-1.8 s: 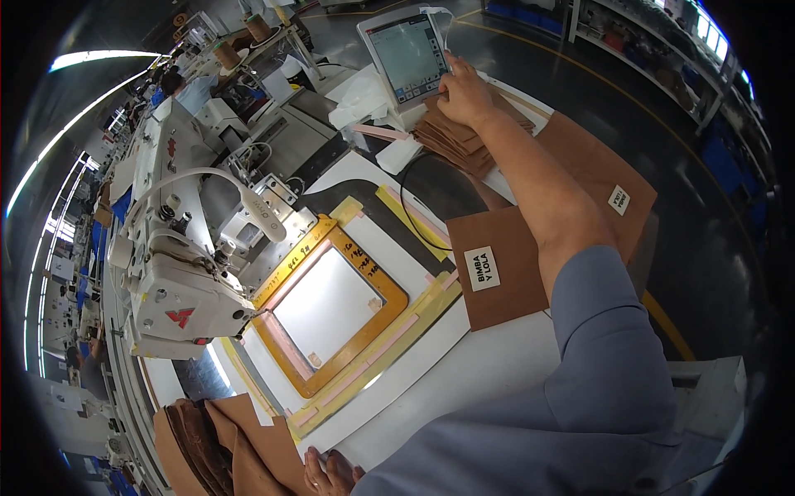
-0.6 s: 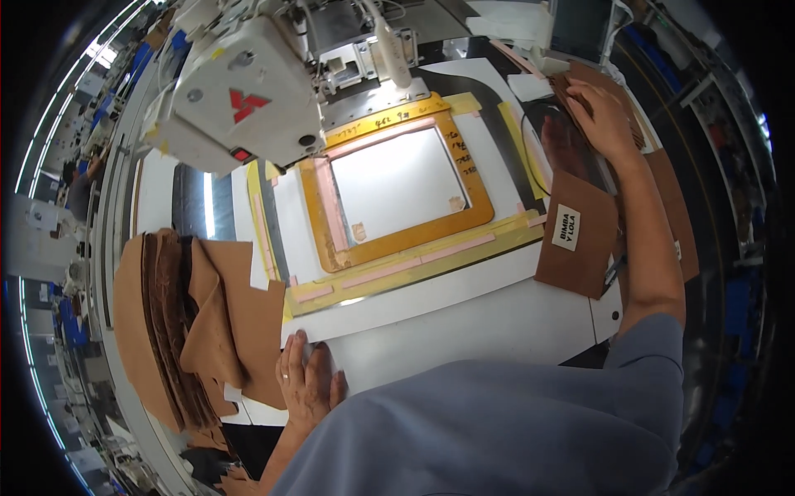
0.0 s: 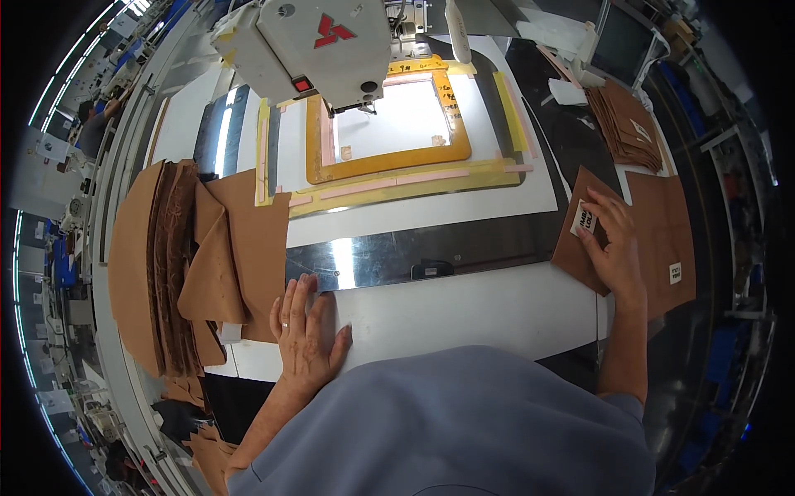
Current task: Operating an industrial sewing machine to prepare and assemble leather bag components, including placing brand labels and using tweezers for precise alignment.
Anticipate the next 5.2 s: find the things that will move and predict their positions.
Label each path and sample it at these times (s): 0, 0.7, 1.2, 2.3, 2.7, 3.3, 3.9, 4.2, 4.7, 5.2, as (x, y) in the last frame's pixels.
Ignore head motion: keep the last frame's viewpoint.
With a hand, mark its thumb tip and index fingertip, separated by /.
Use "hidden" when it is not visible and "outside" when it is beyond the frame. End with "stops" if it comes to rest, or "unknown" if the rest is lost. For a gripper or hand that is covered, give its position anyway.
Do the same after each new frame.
left hand: (340, 329)/(325, 297) (326, 309)/(285, 282) (326, 309)/(286, 282) (321, 312)/(292, 281) stops
right hand: (579, 228)/(586, 207) (574, 229)/(578, 205) (574, 230)/(578, 205) (500, 186)/(497, 159) (391, 101)/(389, 99) (374, 106)/(371, 102) stops

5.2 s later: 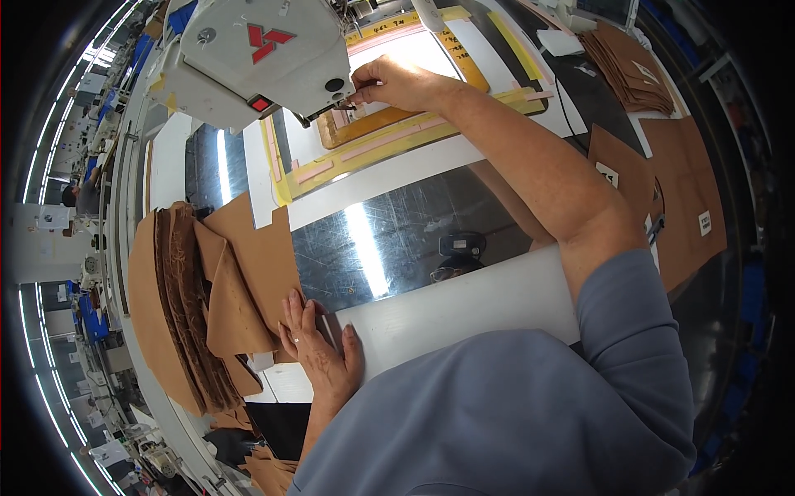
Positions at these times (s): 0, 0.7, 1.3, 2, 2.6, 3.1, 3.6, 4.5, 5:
large brown notched fabric panel: (248, 278) (248, 278) (248, 278) (320, 291) (425, 218) (434, 197) (432, 222) (429, 218) (428, 216)
long white label strip: (261, 361) (261, 361) (261, 361) (342, 335) (418, 307) (401, 308) (372, 264) stops
left hand: (343, 328)/(308, 300) (346, 325)/(311, 299) (339, 319)/(291, 300) (223, 321)/(230, 282) (379, 319)/(368, 283) (372, 296)/(360, 276) (371, 299)/(370, 282) (373, 317)/(354, 290) (376, 314)/(352, 295)
right hand: (352, 101)/(347, 94) (353, 96)/(349, 92) (385, 69)/(384, 73) (370, 240)/(338, 223) (450, 116)/(449, 108) (405, 328)/(418, 293) (405, 217)/(386, 229) (390, 319)/(392, 313) (393, 306)/(395, 304)

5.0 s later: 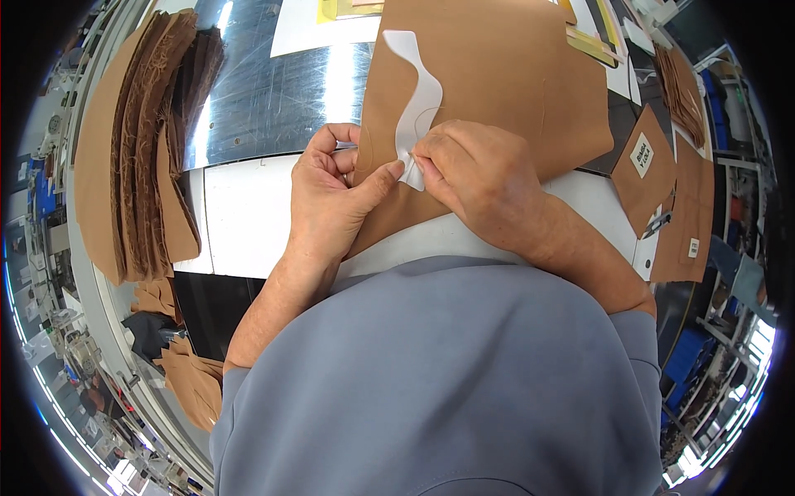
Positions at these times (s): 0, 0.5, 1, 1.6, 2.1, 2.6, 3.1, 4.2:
large brown notched fabric panel: (472, 99) (471, 108) (479, 112) (478, 111) (480, 111) (479, 112) (481, 112) (453, 114)
long white label strip: (420, 107) (401, 115) (405, 119) (402, 117) (400, 115) (402, 118) (407, 118) (356, 100)
left hand: (396, 168)/(371, 139) (387, 160)/(373, 134) (413, 181)/(399, 146) (411, 182)/(394, 143) (408, 179)/(386, 143) (412, 182)/(389, 145) (410, 184)/(388, 150) (366, 153)/(343, 117)
right hand: (423, 163)/(430, 159) (468, 147)/(470, 144) (437, 191)/(439, 181) (449, 188)/(453, 185) (435, 189)/(439, 177) (442, 183)/(448, 182) (441, 193)/(444, 189) (489, 147)/(493, 138)

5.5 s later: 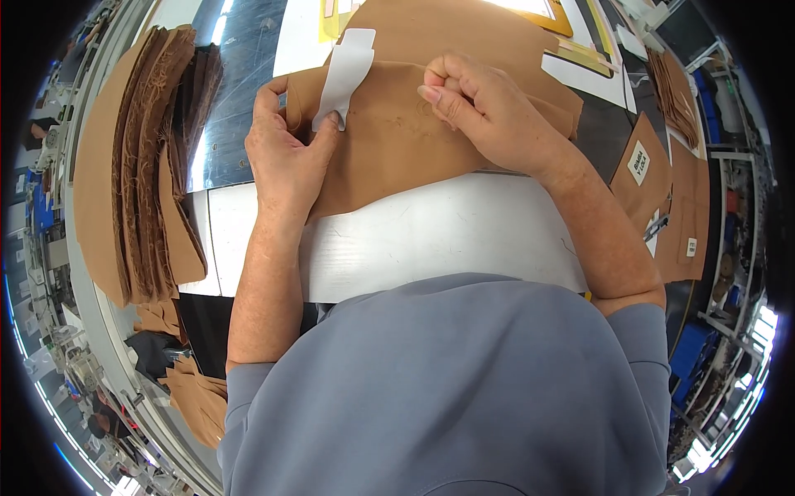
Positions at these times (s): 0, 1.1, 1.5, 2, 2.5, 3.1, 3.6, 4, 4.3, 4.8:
large brown notched fabric panel: (422, 99) (425, 94) (431, 86) (436, 88) (436, 88) (436, 88) (455, 83) (436, 92) (441, 92) (424, 99)
long white label strip: (344, 79) (362, 69) (368, 84) stops
left hand: (331, 117)/(300, 85) (328, 113)/(298, 82) (342, 122)/(323, 80) (422, 155)/(393, 86) (427, 163)/(399, 87) (443, 183)/(406, 88) (410, 137)/(407, 141) (335, 86)/(343, 89) (382, 205)/(419, 159) (329, 99)/(325, 97)
right hand: (425, 97)/(438, 101) (442, 123)/(453, 113) (418, 110)/(422, 100) (402, 116)/(415, 114) (507, 120)/(514, 116) (457, 111)/(466, 107) (502, 153)/(516, 112) (468, 123)/(475, 81) (453, 132)/(452, 106) (466, 109)/(468, 78)

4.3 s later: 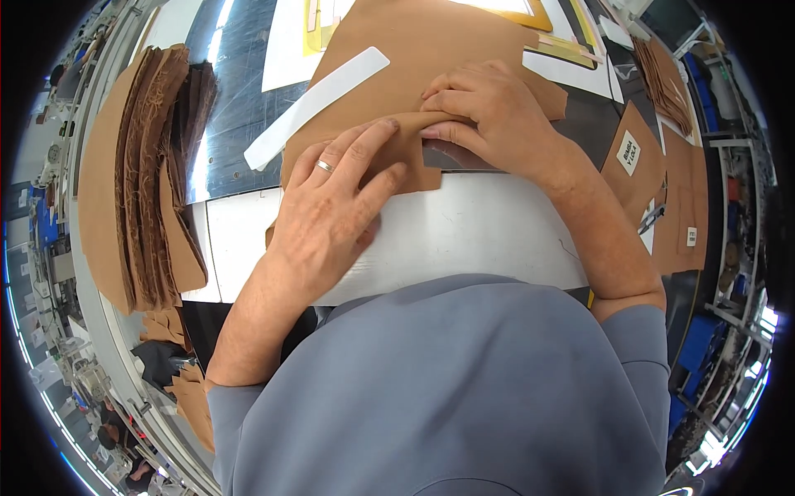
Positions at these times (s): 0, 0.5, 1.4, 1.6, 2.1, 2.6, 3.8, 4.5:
large brown notched fabric panel: (416, 97) (404, 104) (386, 100) stops
left hand: (367, 209)/(397, 163) (313, 111)/(309, 109) (352, 135)/(346, 137) (321, 147)/(314, 145) (355, 153)/(356, 147) (306, 199)/(292, 173) (450, 204)/(456, 168) (474, 229)/(477, 192)
right hand: (432, 135)/(430, 109) (437, 111)/(437, 80) (428, 152)/(416, 116) (428, 150)/(416, 115) (427, 152)/(416, 117) (427, 142)/(411, 106) (459, 109)/(433, 77) (461, 114)/(437, 82)

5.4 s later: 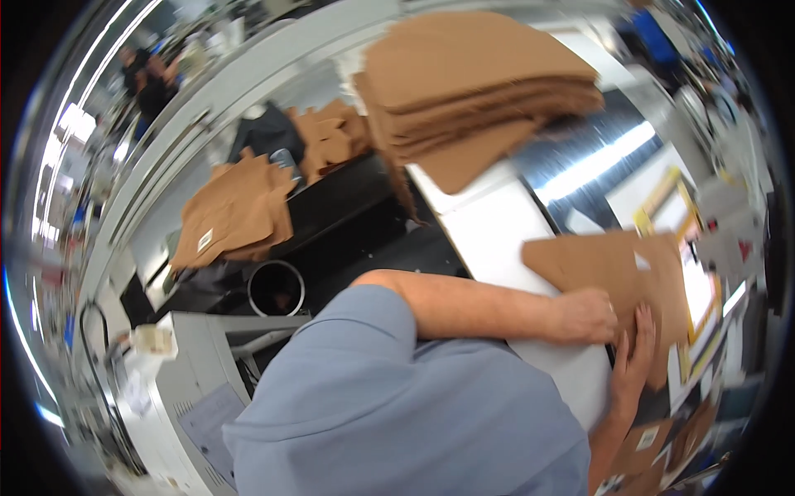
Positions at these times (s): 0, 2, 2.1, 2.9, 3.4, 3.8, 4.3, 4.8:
large brown notched fabric panel: (621, 285) (618, 308) (604, 324) (599, 321) stops
long white label strip: (584, 224) (588, 324) (539, 361) (542, 249) (542, 249) (542, 249) hidden hidden
left hand: (590, 339)/(594, 334) (544, 319)/(555, 314) (523, 338)/(532, 328) (565, 243)/(572, 237) (583, 274)/(582, 267) (575, 239)/(573, 236) (578, 262)/(587, 265) (585, 262)/(583, 254)
right hand: (627, 336)/(639, 310) (655, 369)/(650, 361) (653, 379)/(649, 368) (633, 331)/(652, 312) stops

